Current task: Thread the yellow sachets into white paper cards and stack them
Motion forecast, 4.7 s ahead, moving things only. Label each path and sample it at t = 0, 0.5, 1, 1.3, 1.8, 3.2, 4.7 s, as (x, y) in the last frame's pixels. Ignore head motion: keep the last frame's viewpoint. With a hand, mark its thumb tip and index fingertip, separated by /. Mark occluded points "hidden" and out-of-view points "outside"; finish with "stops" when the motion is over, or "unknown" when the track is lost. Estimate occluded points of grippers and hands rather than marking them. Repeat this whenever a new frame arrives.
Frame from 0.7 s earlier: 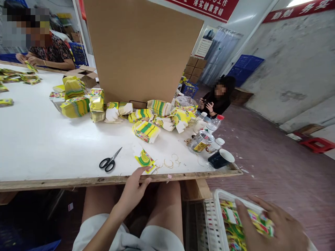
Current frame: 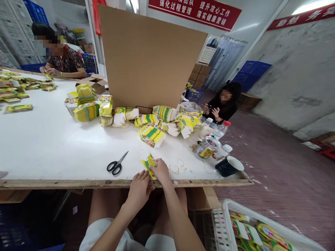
yellow paper carton: (149, 165) (150, 165) (155, 184) (153, 182) (161, 194) (180, 208) hidden
stack of flat yellow cartons: (152, 135) (152, 135) (152, 135) (152, 135) (152, 135) (152, 135) (141, 160)
left hand: (151, 186)/(153, 177) (153, 186)/(154, 177) (150, 183)/(155, 170) (151, 177)/(154, 170) (157, 186)/(155, 172) (175, 200)/(175, 181) (138, 161)/(141, 154)
right hand: (152, 162)/(154, 161) (155, 156)/(155, 156) (158, 176)/(158, 175) (155, 181)/(155, 177) (164, 183)/(164, 171) (186, 191)/(182, 184) (147, 152)/(143, 150)

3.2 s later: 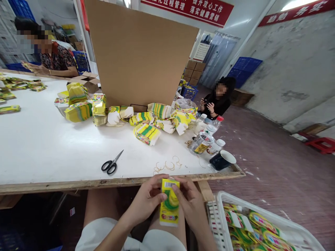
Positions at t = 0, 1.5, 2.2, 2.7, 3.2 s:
stack of flat yellow cartons: (147, 133) (136, 157) (140, 155) stops
black-handled scissors: (111, 164) (111, 164) (113, 163) (129, 172) (146, 170)
left hand: (168, 195)/(169, 176) (133, 159)/(136, 152) (113, 165)/(110, 163) (126, 171)/(127, 167) (141, 185)/(143, 174)
right hand: (179, 185)/(177, 179) (142, 150)/(138, 148) (156, 163)/(157, 159) (130, 176)/(130, 172) (139, 179)/(138, 172)

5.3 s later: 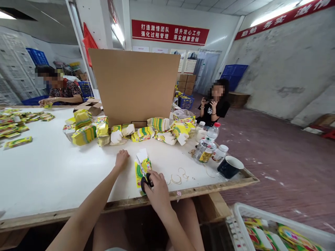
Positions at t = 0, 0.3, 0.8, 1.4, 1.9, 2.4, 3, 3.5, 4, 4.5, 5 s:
black-handled scissors: (145, 176) (166, 168) (168, 168) (171, 170) stops
yellow paper carton: hidden hidden hidden hidden (153, 170) (161, 210) (164, 211) (169, 235) (168, 232) (181, 234) hidden
right hand: (146, 183)/(144, 183) (163, 173)/(163, 172) (163, 172)/(160, 172) (153, 180)/(149, 183) (157, 180)/(158, 183) (167, 206)/(167, 205) (168, 213)/(172, 198) (180, 210)/(177, 204) (169, 215)/(169, 202) (193, 216)/(188, 213) (174, 191)/(170, 188)

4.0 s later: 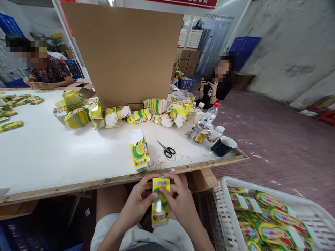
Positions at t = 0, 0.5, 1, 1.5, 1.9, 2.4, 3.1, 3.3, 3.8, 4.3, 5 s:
yellow paper carton: (161, 201) (172, 202) hidden hidden hidden hidden hidden hidden hidden hidden hidden
left hand: (160, 193)/(160, 174) (165, 192)/(169, 180) (151, 175)/(152, 159) (140, 169)/(137, 154) (138, 168)/(138, 155) (138, 168)/(138, 155) (137, 167)/(138, 155) (137, 167)/(138, 155) (137, 167)/(138, 155) (140, 168)/(142, 158) (140, 168)/(134, 153)
right hand: (162, 187)/(162, 177) (184, 188)/(180, 185) (168, 168)/(165, 166) (145, 158)/(145, 149) (147, 159)/(144, 162) (147, 158)/(146, 159) (148, 157)/(147, 159) (148, 156)/(147, 159) (148, 155)/(146, 157) (152, 156)/(152, 155) (145, 157)/(146, 150)

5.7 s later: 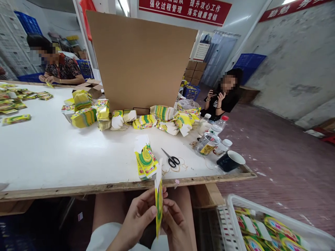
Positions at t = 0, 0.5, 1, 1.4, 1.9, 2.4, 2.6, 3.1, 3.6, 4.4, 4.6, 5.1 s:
yellow paper carton: (159, 200) (168, 201) (171, 225) (170, 215) (170, 218) hidden hidden hidden hidden hidden hidden hidden
yellow paper carton: hidden hidden hidden hidden hidden hidden hidden (158, 182) (164, 199) (175, 228) (172, 216) (173, 219)
left hand: (157, 210)/(162, 188) (164, 201)/(164, 190) (168, 222)/(167, 205) (166, 211)/(168, 192) (168, 210)/(167, 188) (146, 181)/(145, 167) (146, 178)/(144, 164) (150, 183)/(151, 170) (164, 194)/(166, 185) (175, 228)/(173, 192) (172, 213)/(172, 195) (174, 214)/(171, 192)
right hand: (163, 208)/(161, 203) (169, 212)/(168, 216) (178, 203)/(174, 204) (184, 201)/(175, 196) (170, 203)/(170, 192) (237, 209)/(237, 201) (171, 171)/(171, 168) (170, 185)/(169, 180) (169, 206)/(167, 206) (183, 208)/(180, 213) (185, 201)/(181, 194) (175, 201)/(173, 192)

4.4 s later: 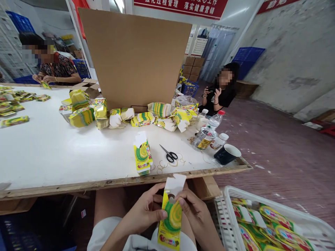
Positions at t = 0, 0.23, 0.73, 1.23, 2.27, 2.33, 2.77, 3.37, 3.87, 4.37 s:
yellow paper carton: (171, 216) (168, 206) (169, 209) hidden hidden hidden hidden hidden hidden hidden
yellow paper carton: hidden hidden hidden hidden (158, 191) (161, 192) (173, 208) (168, 203) (172, 209) hidden
left hand: (170, 216)/(169, 184) (168, 203)/(168, 187) (169, 204)/(167, 185) (147, 173)/(143, 157) (157, 183)/(163, 178) (159, 183)/(162, 177) (171, 207)/(170, 186) (167, 201)/(170, 182) (171, 204)/(169, 183) (143, 169)/(144, 158)
right hand: (178, 198)/(176, 203) (180, 192)/(177, 186) (172, 192)/(170, 184) unknown

